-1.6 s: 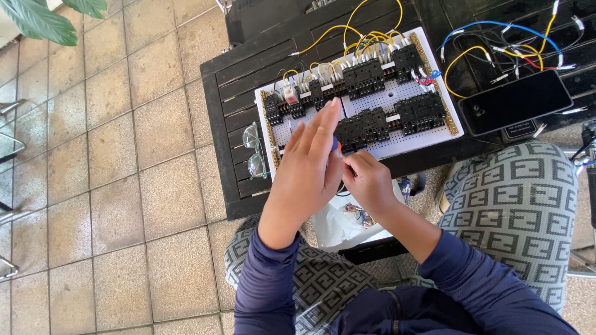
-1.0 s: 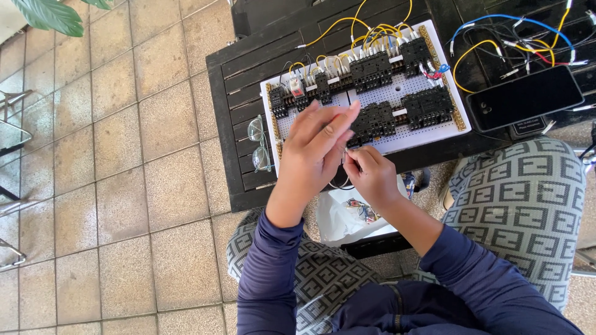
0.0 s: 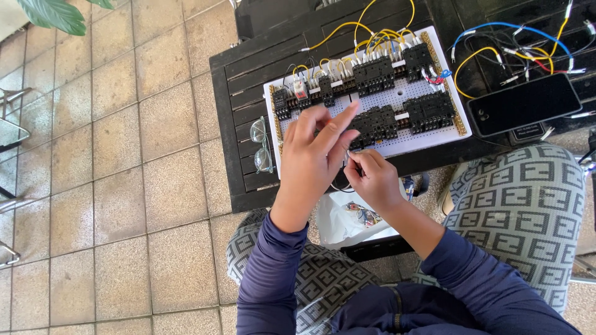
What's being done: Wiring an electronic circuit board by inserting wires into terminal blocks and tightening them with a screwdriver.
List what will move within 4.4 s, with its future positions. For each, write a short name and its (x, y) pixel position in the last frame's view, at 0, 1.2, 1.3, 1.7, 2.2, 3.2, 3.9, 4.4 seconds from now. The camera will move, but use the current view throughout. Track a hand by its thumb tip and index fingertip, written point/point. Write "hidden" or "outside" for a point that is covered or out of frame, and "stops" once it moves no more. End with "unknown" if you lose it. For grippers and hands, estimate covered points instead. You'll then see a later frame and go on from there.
blue and orange screwdriver: hidden (342, 137) (337, 128) (308, 122) (309, 122) (316, 125) (328, 130) (335, 133)
left hand: (353, 130)/(354, 104) (349, 133)/(354, 93) (350, 126)/(346, 88) (313, 118)/(310, 98) (316, 118)/(321, 96) (322, 125)/(328, 90) (335, 115)/(331, 98) (340, 133)/(337, 73)
right hand: (353, 158)/(352, 157) (363, 142)/(363, 128) (356, 145)/(351, 120) (351, 147)/(348, 123) (359, 162)/(349, 126) (361, 166)/(349, 126) (339, 149)/(340, 137) (344, 131)/(348, 145)

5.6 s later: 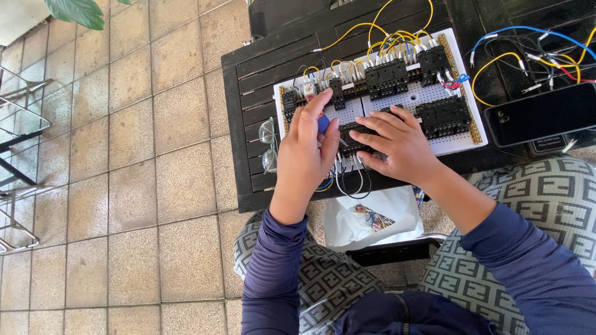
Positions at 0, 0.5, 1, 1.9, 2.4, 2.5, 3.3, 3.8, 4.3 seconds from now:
blue and orange screwdriver: (323, 125) (351, 138) (341, 124) (345, 128) (336, 129) (336, 127) (348, 123) stops
left hand: (333, 122)/(328, 92) (360, 132)/(344, 129) (337, 131)/(346, 91) (340, 128)/(354, 107) (358, 126)/(337, 109) (353, 126)/(335, 97) (342, 120)/(352, 101) (347, 128)/(356, 88) (357, 124)/(355, 90)
right hand: (356, 150)/(353, 136) (348, 144)/(348, 147) (344, 141)/(356, 151) (349, 142)/(347, 140) (349, 143)/(354, 144) (351, 141)/(356, 146) (352, 139)/(350, 136) stops

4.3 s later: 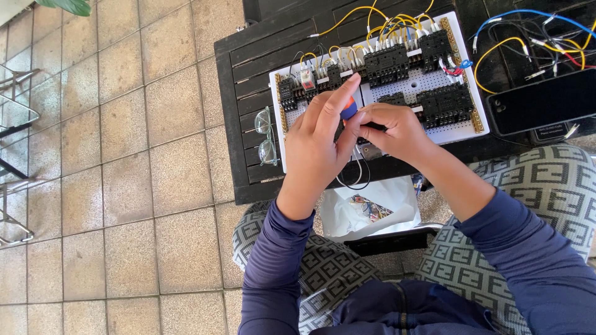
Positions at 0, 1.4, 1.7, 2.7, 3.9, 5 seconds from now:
blue and orange screwdriver: (349, 110) (352, 108) (362, 116) (350, 116) (360, 120) (357, 125)
left hand: (357, 113)/(355, 76) (359, 112)/(358, 79) (363, 118)/(377, 88) (374, 120)/(358, 80) (376, 129)/(378, 124) (382, 126)/(359, 101)
right hand: (351, 129)/(353, 128) (356, 129)/(355, 126) (361, 129)/(363, 125) (356, 136)/(358, 137) (363, 134)/(364, 138) (358, 135)/(368, 142)

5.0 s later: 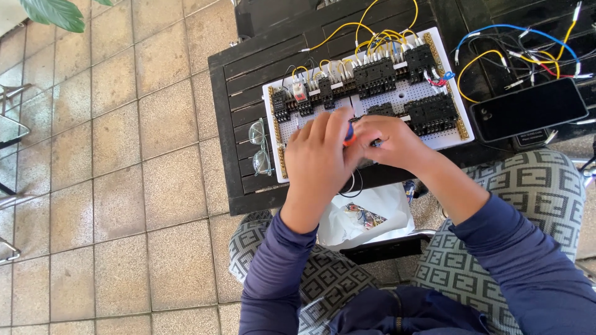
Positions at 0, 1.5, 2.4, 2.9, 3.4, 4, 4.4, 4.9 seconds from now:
blue and orange screwdriver: (349, 134) (351, 138) (358, 122) (357, 136) (351, 131) (350, 130) (308, 135) (306, 134)
left hand: (372, 134)/(350, 111) (371, 132)/(364, 108) (358, 128)/(371, 98) (376, 133)/(360, 121) (363, 131)/(357, 79) (363, 131)/(354, 101) (324, 124)/(300, 119) (316, 127)/(309, 107)
right hand: (350, 143)/(360, 150) (352, 141)/(358, 149) (356, 135)/(358, 144) (362, 138)/(363, 144) (357, 141)/(361, 142) (565, 63)/(567, 49) (532, 77)/(523, 73) (527, 51)/(527, 46)

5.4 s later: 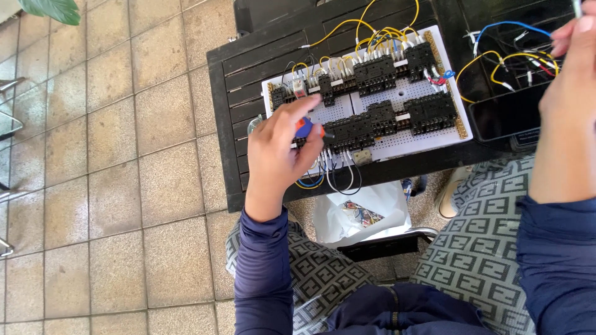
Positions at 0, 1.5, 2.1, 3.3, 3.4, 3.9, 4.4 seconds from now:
blue and orange screwdriver: (308, 129) (290, 132) (269, 144) (289, 160) (277, 159) (329, 180) (325, 168)
black wire with white ferrules: hidden hidden outside (350, 163) (355, 165) (385, 161) (368, 166)
bunch of loose colored wires: (517, 56) (492, 72) (499, 71) stops
left hand: (315, 124)/(315, 102) (316, 117)/(310, 103) (283, 127)/(283, 118) (307, 135)/(304, 155) (294, 133)/(293, 153) (339, 143)/(350, 155) (348, 145)/(345, 156)
right hand: (587, 22)/(580, 7) (517, 58)/(528, 31) outside (357, 160)/(354, 166) (368, 161)/(364, 169) (412, 141)/(407, 144) (387, 146)/(384, 152)

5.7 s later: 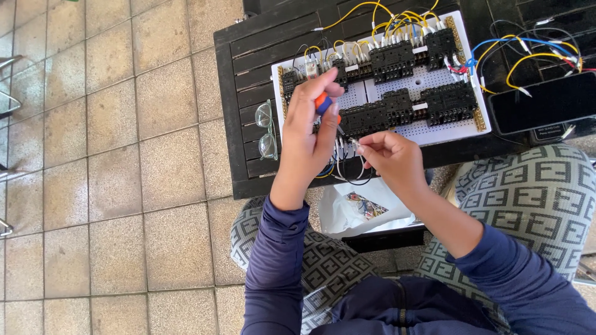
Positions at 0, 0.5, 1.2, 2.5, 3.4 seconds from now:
blue and orange screwdriver: (327, 109) (334, 112) (337, 114) (350, 116) (344, 113)
black wire with white ferrules: (369, 171) (349, 173) (346, 175) (344, 173) hidden
left hand: (330, 104)/(329, 70) (342, 110)/(345, 79) (344, 111)/(353, 83) (359, 116)/(364, 89) (345, 113)/(352, 87)
right hand: (362, 149)/(361, 142) (356, 147)/(357, 146) (352, 145)/(352, 146) (352, 145)/(351, 144) (313, 175)/(327, 163)

